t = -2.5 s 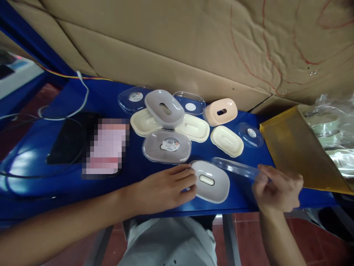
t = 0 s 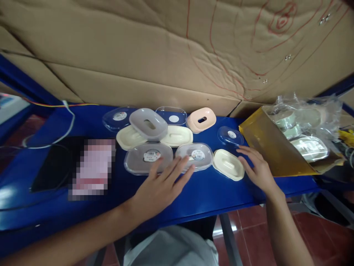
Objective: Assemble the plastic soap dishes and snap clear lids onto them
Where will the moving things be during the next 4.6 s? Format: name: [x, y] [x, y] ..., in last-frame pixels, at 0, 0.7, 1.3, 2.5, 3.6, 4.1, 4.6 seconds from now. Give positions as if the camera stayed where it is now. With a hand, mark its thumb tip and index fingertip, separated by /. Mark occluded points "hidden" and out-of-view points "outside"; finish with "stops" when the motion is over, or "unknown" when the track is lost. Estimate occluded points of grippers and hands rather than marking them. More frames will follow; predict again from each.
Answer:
peach soap dish tray: [201, 119] [232, 146] [200, 195] [188, 194] [198, 195] [243, 153] [242, 153]
clear lid with sticker: [230, 136] [230, 136] [230, 136] [235, 145] [201, 193] [245, 149] [244, 149]
cream soap dish base: [228, 164] [220, 191] [200, 196] [189, 193] hidden hidden hidden
left hand: [183, 179]/[193, 166] [212, 211]/[218, 201] [183, 212]/[191, 197] [174, 210]/[181, 195] [177, 213]/[176, 187] [173, 207]/[177, 191] [172, 206]/[178, 193]
right hand: [239, 158]/[235, 150] [238, 165]/[233, 156] [208, 216]/[194, 209] [231, 154]/[232, 138] [207, 211]/[202, 190] [220, 148]/[214, 137] [181, 146]/[177, 133]

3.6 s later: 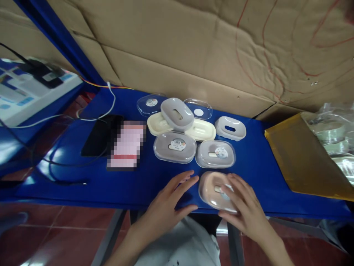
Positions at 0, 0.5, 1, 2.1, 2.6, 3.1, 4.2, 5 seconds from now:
peach soap dish tray: [218, 191] [279, 159] stops
gray soap dish tray: [230, 128] [230, 128] [230, 128] [230, 128] [230, 128] [230, 128] [246, 137] [204, 188]
clear lid with sticker: [220, 190] [276, 156] stops
cream soap dish base: [200, 130] [200, 130] [200, 129] [214, 182] [204, 174] hidden [210, 180] [203, 186]
left hand: [194, 203]/[198, 178] [191, 197]/[198, 182] [191, 195]/[198, 184] unknown
right hand: [222, 209]/[222, 187] [245, 150]/[240, 137] [202, 141]/[200, 127] [219, 197]/[219, 180] [209, 191]/[210, 172] unknown

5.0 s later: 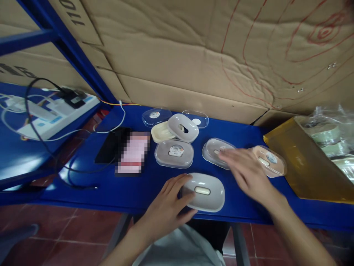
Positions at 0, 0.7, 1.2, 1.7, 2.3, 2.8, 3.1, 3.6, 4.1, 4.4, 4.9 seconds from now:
gray soap dish tray: [174, 154] [174, 154] [174, 154] [174, 154] [174, 154] [174, 154] [174, 154] [174, 154] [206, 158] [209, 154] [216, 150]
gray soap dish tray: [202, 192] [193, 188] [196, 190] [198, 191] [200, 195] [201, 192] [200, 191] [213, 176] [232, 142] [242, 144] [242, 144]
gray soap dish tray: [183, 128] [183, 128] [183, 128] [183, 128] [183, 128] [183, 128] [183, 128] [183, 128] [183, 128] [187, 125] [176, 131]
clear lid with sticker: [175, 151] [175, 151] [175, 151] [175, 151] [175, 151] [175, 151] [175, 151] [175, 151] [207, 154] [211, 151] [217, 147]
clear lid with sticker: [196, 119] [228, 137] [197, 187] [199, 189] [201, 192] [202, 190] [202, 188] [215, 173] [233, 140] [244, 141] [244, 141]
cream soap dish base: [202, 191] [194, 188] hidden hidden hidden hidden hidden hidden hidden hidden hidden
cream soap dish base: [163, 132] [163, 132] [163, 132] [163, 132] [163, 132] [163, 132] [163, 132] [163, 132] [163, 132] [169, 137] [178, 144]
left hand: [192, 205]/[195, 197] [188, 203]/[188, 186] [191, 212]/[189, 187] [192, 212]/[196, 186] [195, 212]/[201, 188] [198, 212]/[205, 185] [196, 210]/[203, 185] [185, 187]/[191, 170] [199, 178]/[210, 163] [178, 138]/[186, 126] [174, 141]/[174, 137]
right hand: [228, 164]/[216, 157] [253, 132]/[245, 132] [210, 204]/[203, 179] [208, 204]/[203, 186] [213, 206]/[208, 192] [215, 203]/[214, 190] [214, 202]/[216, 180] [222, 191]/[228, 169] [231, 155]/[237, 137] [208, 173]/[202, 164] [211, 165]/[209, 151]

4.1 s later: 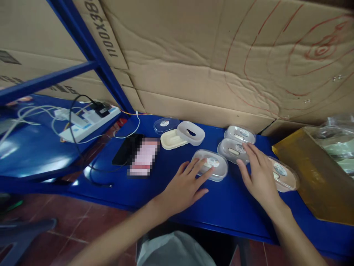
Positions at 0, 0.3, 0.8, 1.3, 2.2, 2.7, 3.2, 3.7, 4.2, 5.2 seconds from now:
gray soap dish tray: [210, 166] [213, 162] [220, 159] [223, 159] [224, 163] [224, 163] [224, 163] [224, 163] [224, 163] [221, 160]
gray soap dish tray: [234, 151] [243, 151] stops
gray soap dish tray: [191, 133] [192, 133] [182, 139] [186, 159] [189, 177] [194, 178] [194, 177] [193, 179] [194, 181] [183, 141]
clear lid with sticker: [211, 163] [215, 159] [221, 156] [224, 157] [226, 161] [226, 161] [226, 161] [226, 161] [226, 161] [223, 158]
clear lid with sticker: [236, 149] [244, 149] stops
clear lid with sticker: [165, 125] [165, 125] [165, 125] [165, 125] [170, 126] [194, 175] [195, 173] [195, 176] [195, 177] [186, 138]
cream soap dish base: [174, 139] [177, 143] [184, 151] [188, 170] [190, 176] hidden hidden hidden hidden hidden
left hand: [203, 186]/[213, 171] [184, 145]/[192, 135] [180, 148]/[181, 145] [181, 172]/[184, 168] [175, 132]/[171, 118] [190, 191]/[201, 170] [191, 191]/[198, 167] [193, 196]/[198, 171] [194, 198]/[201, 172] [182, 148]/[185, 134]
right hand: [235, 164]/[240, 147] [211, 181]/[206, 172] [215, 173]/[213, 159] [210, 179]/[208, 163] [202, 192]/[197, 179] [204, 191]/[198, 175] [205, 191]/[198, 177] [204, 194]/[200, 181] [201, 197]/[200, 181] [219, 172]/[221, 161]

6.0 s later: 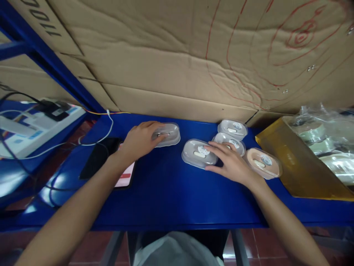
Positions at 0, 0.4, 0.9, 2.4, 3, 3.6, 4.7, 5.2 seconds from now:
gray soap dish tray: [200, 154] [198, 156] [195, 152] [192, 125] stops
gray soap dish tray: [232, 130] [232, 130] [232, 130] [232, 130] [232, 130] [235, 136] [221, 128] [221, 128]
peach soap dish tray: [263, 163] [263, 163] [263, 163] [263, 163] [263, 163] [263, 163] [255, 163] [246, 179]
gray soap dish tray: [230, 144] [230, 144] [230, 144] [200, 150] [194, 146] stops
gray soap dish tray: [166, 136] [167, 135] [168, 137] [159, 129] stops
clear lid with sticker: [200, 151] [195, 133] [195, 131] hidden hidden hidden hidden hidden
clear lid with sticker: [233, 127] [233, 127] [233, 127] [233, 127] [237, 128] [241, 132] [244, 136] hidden
clear lid with sticker: [265, 160] [265, 160] [265, 160] [265, 160] hidden hidden [262, 160] [248, 141]
clear lid with sticker: [166, 132] [163, 122] [159, 119] stops
cream soap dish base: hidden [199, 156] [199, 156] [183, 171] [179, 166] stops
left hand: [165, 135]/[164, 127] [168, 138]/[169, 132] [168, 143]/[169, 140] [195, 191]/[195, 175] [189, 184]/[197, 178] stops
right hand: [207, 165]/[204, 147] [202, 146]/[200, 136] [197, 160]/[193, 154] [202, 157]/[199, 151] [238, 135]/[238, 123] [235, 140]/[234, 135] [249, 158]/[250, 144] [244, 149]/[248, 133]

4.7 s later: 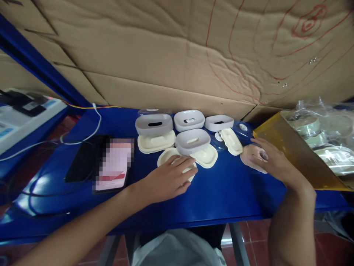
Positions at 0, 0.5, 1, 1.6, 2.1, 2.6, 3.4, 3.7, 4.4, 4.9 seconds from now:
peach soap dish tray: [254, 158] [245, 174] [241, 171] [256, 155] [260, 163] stops
gray soap dish tray: [193, 141] [193, 141] [193, 141] [193, 141] [193, 141] [193, 141] [202, 168] [201, 167] [196, 181] [195, 174]
clear lid with sticker: [260, 154] [247, 136] stops
cream soap dish base: [204, 154] [204, 154] [204, 154] [204, 154] [203, 159] [201, 172] [197, 179] [200, 168] [195, 181] [194, 173]
cream soap dish base: [176, 163] [177, 163] [177, 163] [178, 182] [179, 193] [169, 202] [159, 182] [155, 176] [154, 166] [154, 166]
left hand: [187, 179]/[196, 172] [187, 179]/[196, 173] [188, 179]/[196, 171] [179, 197]/[187, 187] [168, 208]/[175, 188] [152, 219]/[153, 218] [172, 189]/[175, 181] [168, 183]/[173, 176] [184, 199]/[188, 191] [185, 186]/[188, 180]
right hand: [247, 153]/[248, 139] [243, 144]/[247, 128] [239, 184]/[237, 170] [254, 170]/[249, 157] [206, 171]/[198, 161] [217, 187]/[205, 182] [204, 182]/[198, 175] [203, 182]/[195, 173] [236, 195]/[232, 183] [260, 178]/[257, 169]

